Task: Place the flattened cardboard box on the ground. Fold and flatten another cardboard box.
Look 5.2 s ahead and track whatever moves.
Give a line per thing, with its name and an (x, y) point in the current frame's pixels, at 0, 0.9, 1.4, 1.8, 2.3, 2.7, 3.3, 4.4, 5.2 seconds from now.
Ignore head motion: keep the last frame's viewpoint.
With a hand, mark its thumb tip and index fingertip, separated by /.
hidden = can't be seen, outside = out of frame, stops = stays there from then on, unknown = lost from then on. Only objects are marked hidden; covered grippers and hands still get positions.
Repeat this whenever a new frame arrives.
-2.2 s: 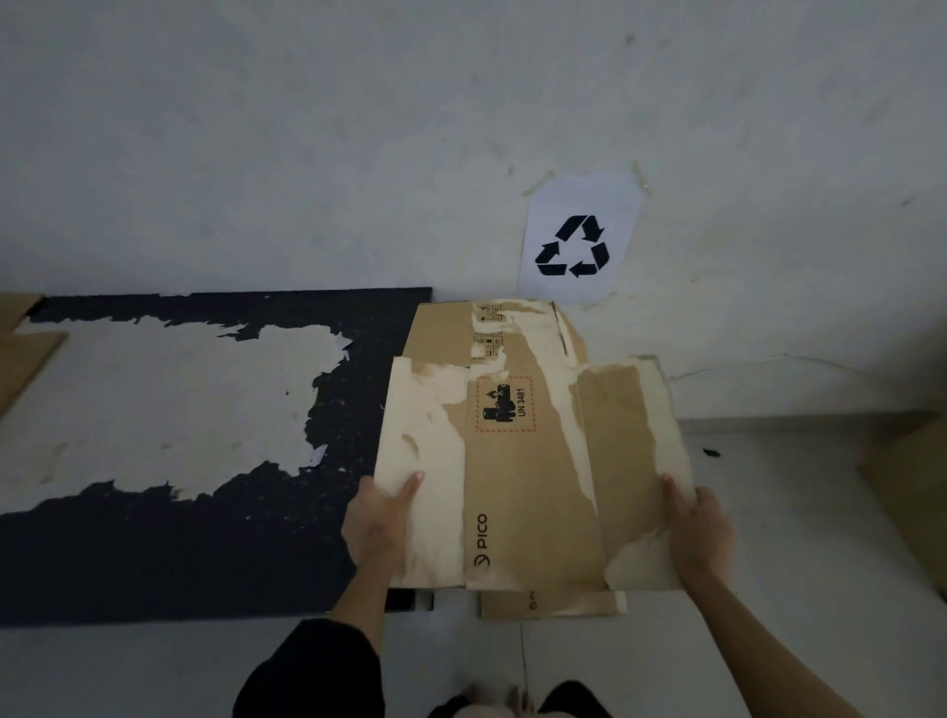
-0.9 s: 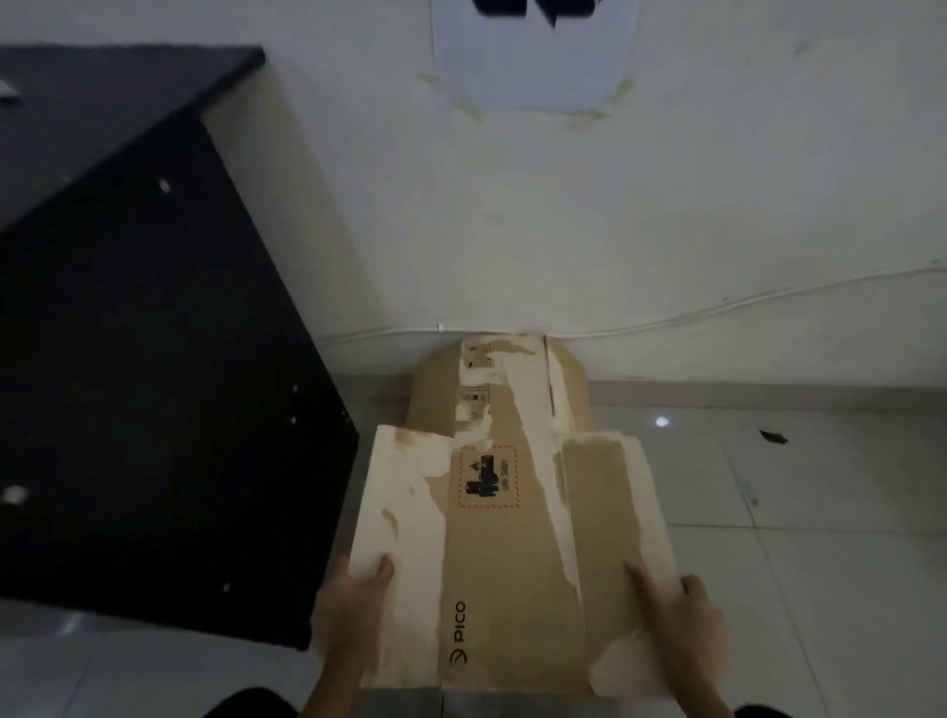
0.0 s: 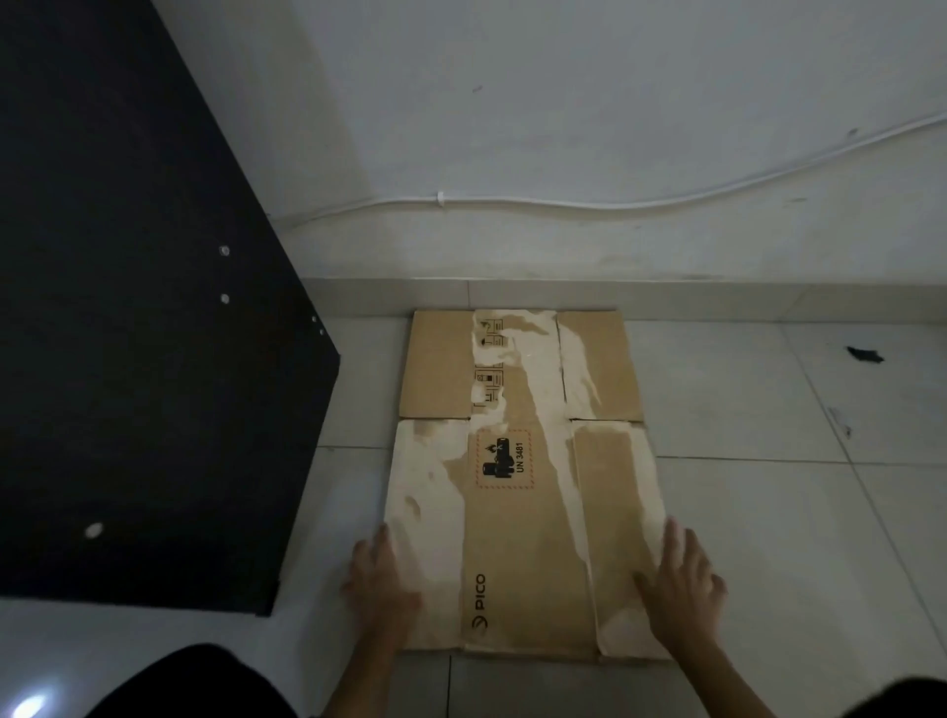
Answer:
left hand: (437, 593)/(401, 531) (495, 659)/(509, 542) (502, 646)/(510, 546) (460, 555)/(409, 509) (471, 566)/(426, 512) (598, 467)/(541, 373) unknown
right hand: (612, 570)/(653, 531) (538, 686)/(519, 560) (539, 657)/(537, 547) (555, 578)/(579, 532) (508, 617)/(493, 558) (632, 486)/(608, 411) unknown

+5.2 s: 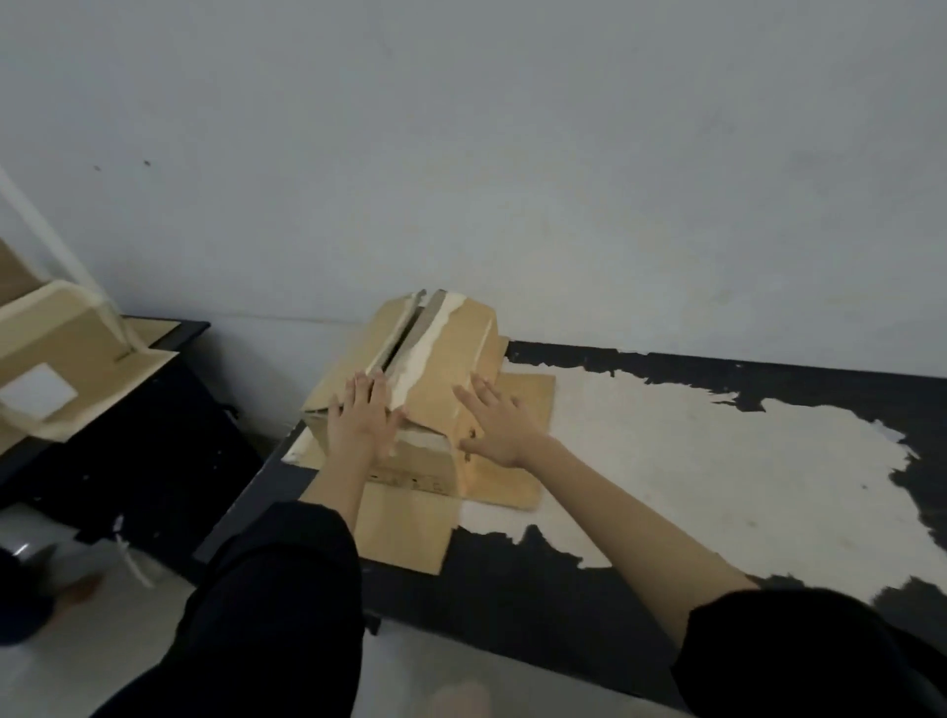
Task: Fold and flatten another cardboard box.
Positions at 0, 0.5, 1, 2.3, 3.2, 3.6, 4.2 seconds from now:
cardboard box with white shipping labels: (414, 407) (443, 419) (503, 428) (627, 490) (628, 485) (622, 488) (638, 481)
left hand: (395, 404)/(368, 368) (340, 411)/(339, 388) (391, 421)/(395, 375) (564, 431)/(559, 418) (597, 324)/(585, 287) (580, 341)/(594, 298) (580, 372)/(565, 339)
right hand: (455, 443)/(457, 383) (431, 427)/(453, 382) (550, 432)/(548, 381) (752, 454)/(748, 410) (698, 348)/(699, 302) (718, 347)/(695, 309) (660, 395)/(661, 418)

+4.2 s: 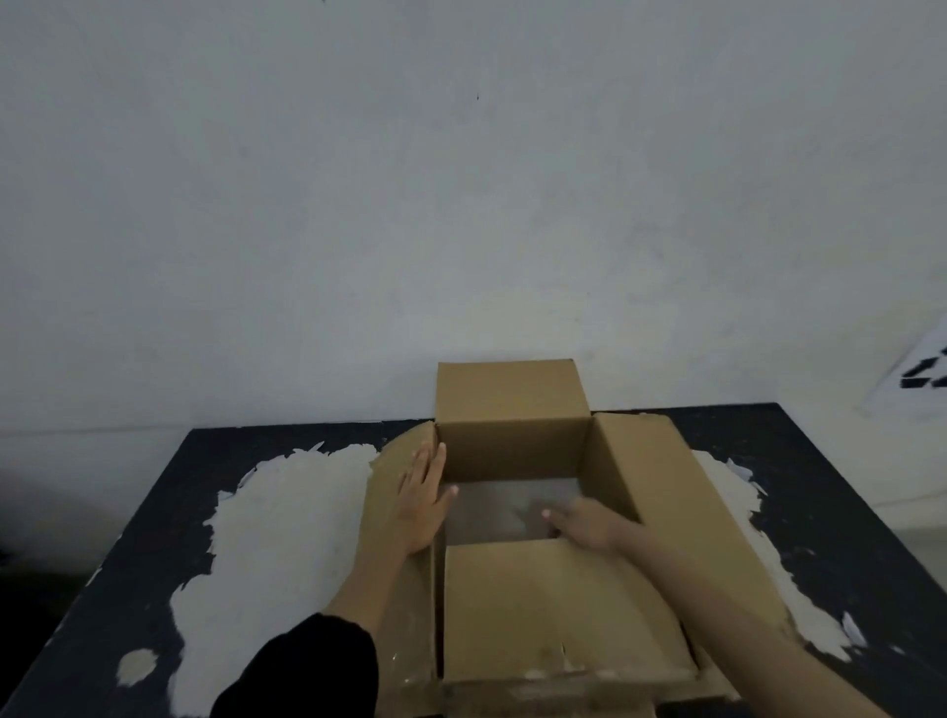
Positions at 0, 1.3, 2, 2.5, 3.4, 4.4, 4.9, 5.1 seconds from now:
cardboard box with white shipping labels: (533, 548) (529, 682) (354, 573) (450, 691) (497, 613) (490, 538) (489, 526) (492, 536)
left hand: (452, 485)/(431, 442) outside (168, 442)/(191, 437) outside outside (492, 485)/(489, 471) (461, 448)/(459, 432) (411, 472)/(398, 462)
right hand: (543, 511)/(548, 536) outside (643, 472)/(625, 543) outside outside (494, 482)/(500, 465) (499, 463)/(501, 450) (561, 462)/(569, 442)

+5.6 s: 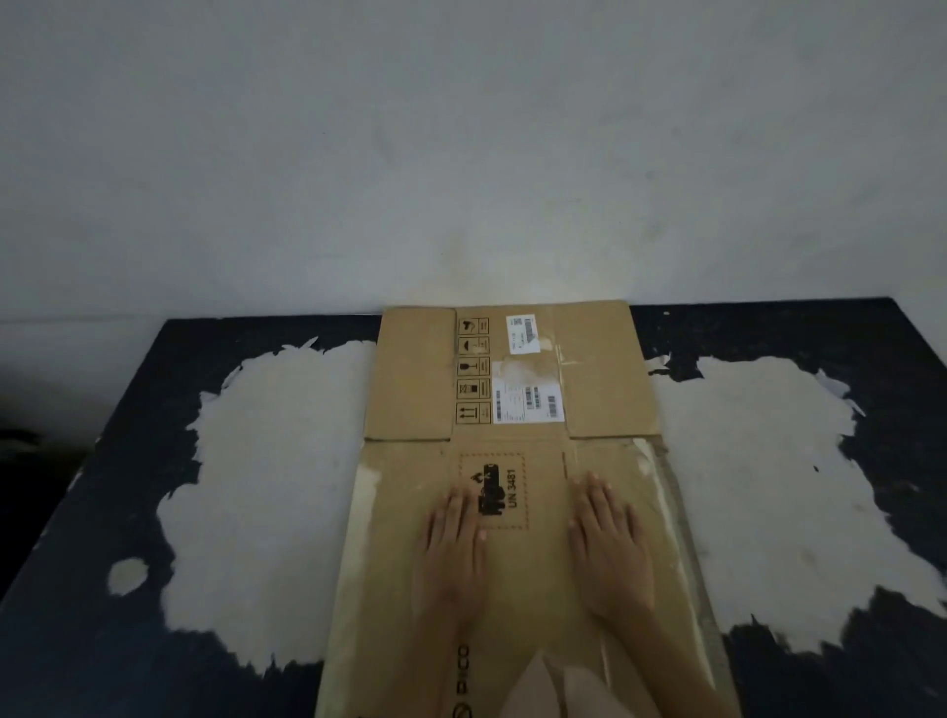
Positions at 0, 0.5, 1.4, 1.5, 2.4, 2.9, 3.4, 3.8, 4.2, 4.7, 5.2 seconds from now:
cardboard box with white shipping labels: (518, 481) (514, 490) (530, 507) (559, 519) outside outside outside outside outside outside (877, 574)
left hand: (466, 523)/(460, 500) (477, 686)/(462, 617) (449, 686)/(368, 599) (487, 712)/(398, 613) (939, 689)/(803, 573) outside/(852, 564) outside outside outside outside (843, 610)/(813, 597)
right hand: (581, 518)/(589, 494) outside/(531, 618) (645, 665)/(686, 592) (704, 685)/(731, 606) outside outside outside outside outside outside outside

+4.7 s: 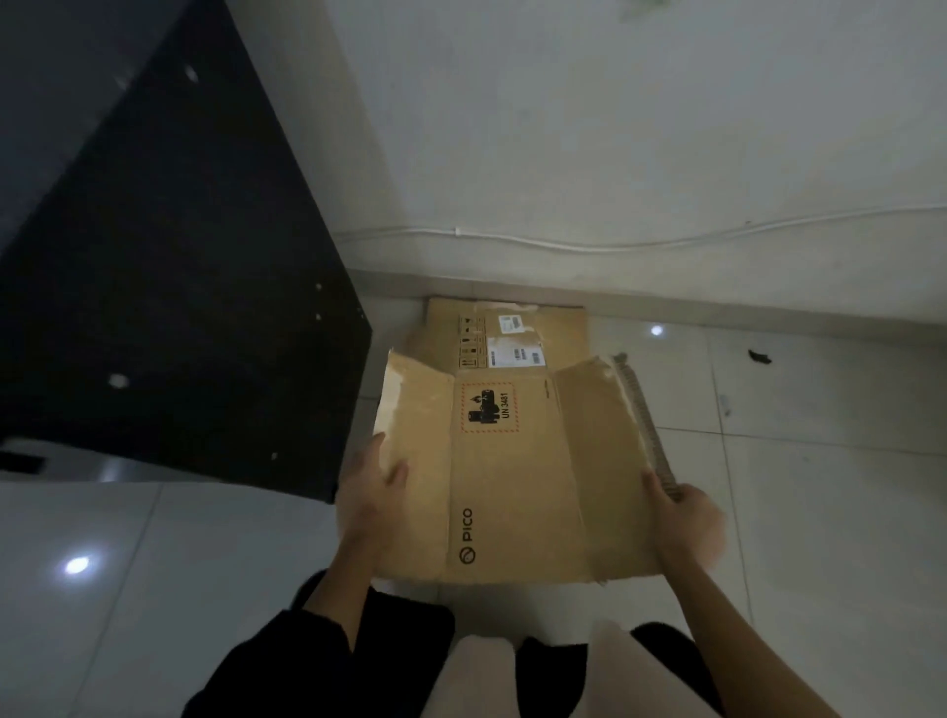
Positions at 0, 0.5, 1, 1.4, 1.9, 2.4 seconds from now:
left hand: (406, 459)/(383, 436) (423, 448)/(403, 434) (419, 464)/(407, 456) (424, 466)/(404, 454) (429, 459)/(410, 446) (489, 474)/(482, 462)
right hand: (655, 472)/(659, 514) (586, 471)/(590, 498) (575, 484)/(584, 508) (583, 489)/(597, 505) (570, 483)/(583, 462) (509, 473)/(518, 452)

